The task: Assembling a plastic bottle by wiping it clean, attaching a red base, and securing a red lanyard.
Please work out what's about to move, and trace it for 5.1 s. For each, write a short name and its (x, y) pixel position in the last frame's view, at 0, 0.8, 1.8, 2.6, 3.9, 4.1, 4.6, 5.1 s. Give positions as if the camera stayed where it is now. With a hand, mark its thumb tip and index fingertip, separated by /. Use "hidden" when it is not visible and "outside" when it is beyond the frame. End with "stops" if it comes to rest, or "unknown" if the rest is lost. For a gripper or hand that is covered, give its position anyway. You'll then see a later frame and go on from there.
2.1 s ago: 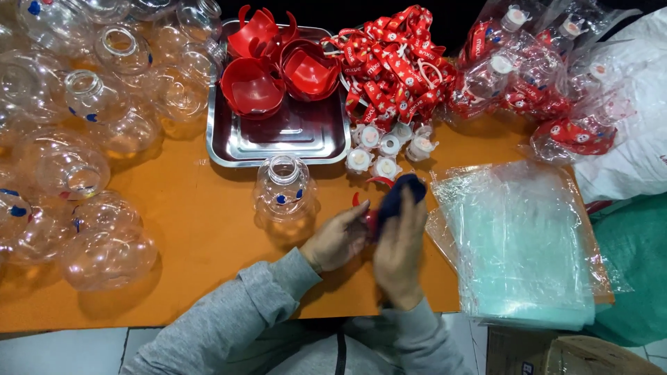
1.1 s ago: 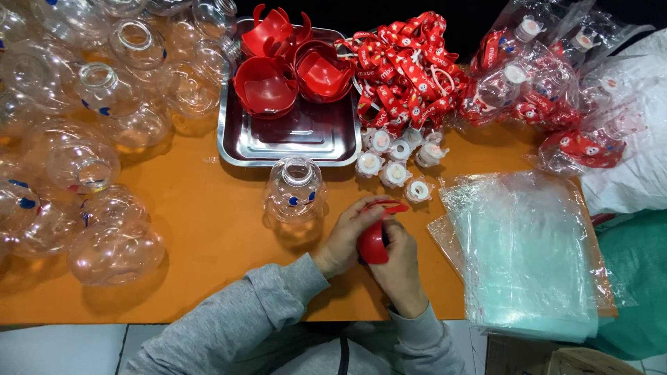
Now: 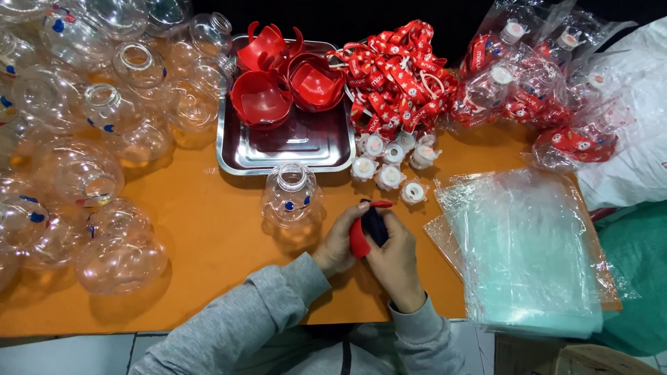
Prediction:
red plastic bottle base: (362, 233) (367, 242) (360, 232) (373, 219) (362, 253) (352, 245) (345, 250) (344, 248)
dark blue cloth: (375, 224) (388, 232) (372, 234) (406, 225) (423, 228) stops
clear plastic bottle: (291, 197) (291, 197) (291, 197) (291, 197) (309, 201) (310, 198) (317, 215) (317, 218)
left hand: (366, 201)/(382, 205) (376, 214)/(390, 204) (365, 198)/(374, 199) (384, 218)/(363, 211) (314, 230)/(314, 176) (334, 219)/(301, 160) (337, 243)/(315, 182) (326, 245)/(320, 187)
right hand: (359, 228)/(363, 215) (371, 222)/(373, 220) (381, 241)/(372, 237) (401, 226)/(419, 203) (378, 223)/(370, 230) (366, 216)/(359, 224) (355, 218)/(349, 232) (349, 209)/(346, 222)

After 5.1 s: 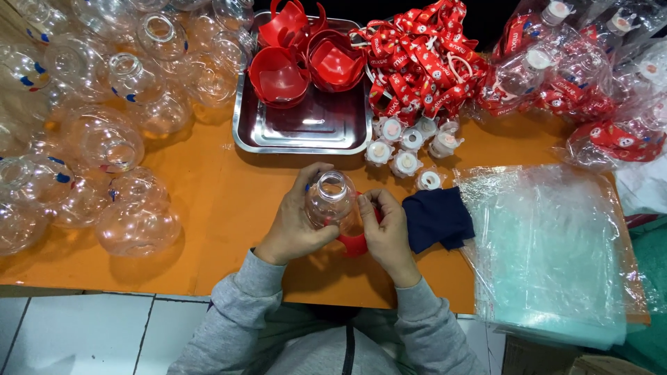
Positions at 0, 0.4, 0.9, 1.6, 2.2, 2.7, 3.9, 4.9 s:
red plastic bottle base: (354, 233) (358, 229) (355, 229) (352, 221) (340, 205) (348, 215) (344, 208) (346, 204)
clear plastic bottle: (329, 201) (328, 201) (325, 203) (329, 206) (318, 194) (334, 206) (345, 209) (347, 208)
left hand: (336, 228)/(333, 169) (351, 238)/(331, 169) (354, 234)/(331, 171) (359, 238)/(326, 173) (346, 206)/(304, 161) (353, 247)/(348, 187) (360, 233)/(341, 179) (345, 236)/(331, 169)
right hand: (362, 194)/(358, 207) (359, 189)/(357, 202) (358, 188)/(355, 201) (356, 175)/(345, 177) (361, 192)/(357, 170) (355, 238)/(364, 179) (323, 229)/(350, 178) (333, 237)/(366, 183)

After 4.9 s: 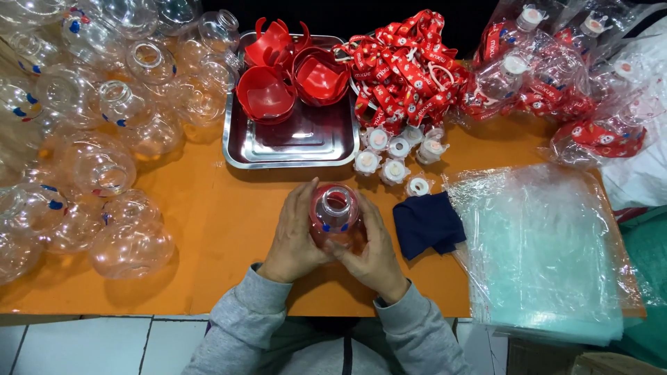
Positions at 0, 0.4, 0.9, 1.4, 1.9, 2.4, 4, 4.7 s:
red lanyard with white ring: hidden hidden hidden (420, 41) (420, 30) outside outside outside
red lanyard with white ring: hidden hidden hidden hidden hidden hidden (480, 155) (485, 75)
left hand: (336, 244)/(318, 179) (295, 232)/(289, 168) (330, 137)/(343, 132) (392, 107)/(391, 82) (397, 102)/(398, 83) (399, 71)/(399, 63) (481, 75)/(499, 134) outside
right hand: (323, 246)/(352, 192) (368, 217)/(370, 191) (408, 130)/(415, 120) (408, 55)/(415, 64) (415, 51)/(415, 50) outside outside outside

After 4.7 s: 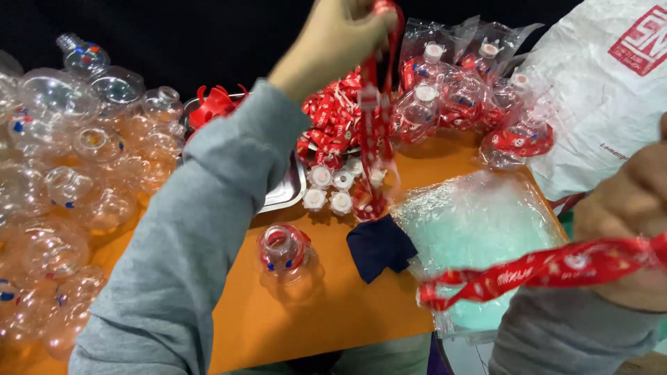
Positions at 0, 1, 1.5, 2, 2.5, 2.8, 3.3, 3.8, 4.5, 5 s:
red lanyard with white ring: (542, 269) (386, 231) (363, 249) (357, 240) (323, 268) (305, 273) (288, 288) (277, 302) (285, 288) (274, 303)
left hand: (392, 16)/(388, 22) (366, 159)/(379, 167) (359, 188)/(388, 178) (163, 245)/(192, 241) (185, 278)/(190, 282) (198, 287)/(205, 294) (202, 292)/(204, 283) (255, 293)/(262, 286) (189, 265)/(195, 270) (220, 283)/(226, 290)
right hand: outside (420, 166)/(397, 163) (400, 206)/(383, 212) (546, 185)/(526, 209) (451, 228)/(449, 246) (409, 216)/(403, 237) (344, 232)/(340, 253) (296, 268)/(287, 287) (361, 242)/(363, 260) (361, 265)/(358, 256)

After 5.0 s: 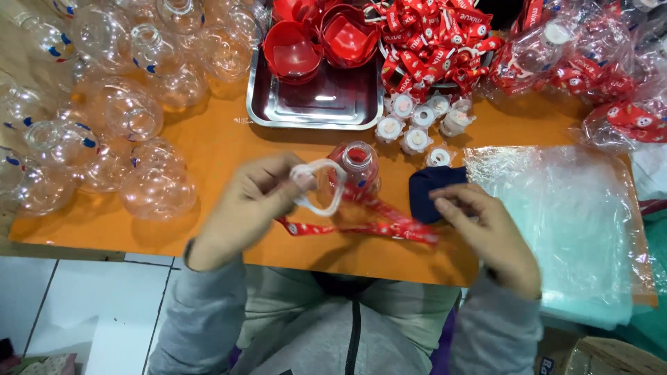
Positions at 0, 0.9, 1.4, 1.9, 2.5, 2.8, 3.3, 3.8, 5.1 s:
red lanyard with white ring: (360, 211) (354, 197) (352, 199) (354, 201) (358, 207) (358, 208) (355, 210) (356, 210) (336, 209)
left hand: (310, 177)/(313, 185) (342, 184)/(340, 186) (339, 168)/(334, 168) (342, 153)/(344, 152) (336, 144)/(332, 158) (327, 152)/(326, 163) (329, 167)/(329, 176) (330, 167)/(323, 175) (334, 187)/(324, 192)
right hand: (437, 204)/(432, 195) (371, 181)/(369, 190) (371, 171)/(374, 181) (375, 157)/(375, 170) (379, 154)/(377, 169) (378, 161)/(375, 176) (378, 164)/(376, 178) (380, 173)/(380, 183) (336, 201)/(364, 149)

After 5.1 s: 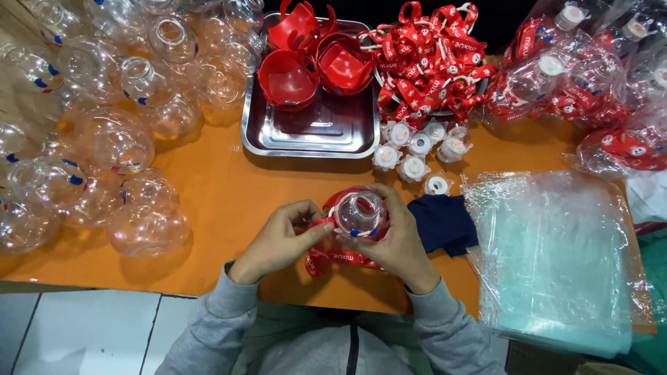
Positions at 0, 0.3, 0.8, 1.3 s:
red plastic bottle base: (348, 209) (350, 211) (360, 209) (361, 206)
left hand: (333, 228)/(323, 231) (335, 216)/(333, 223) (340, 202)/(341, 214) (339, 199)/(333, 208)
right hand: (335, 242)/(363, 188) (338, 243)/(365, 191) (337, 239)/(360, 183) (344, 248)/(370, 163)

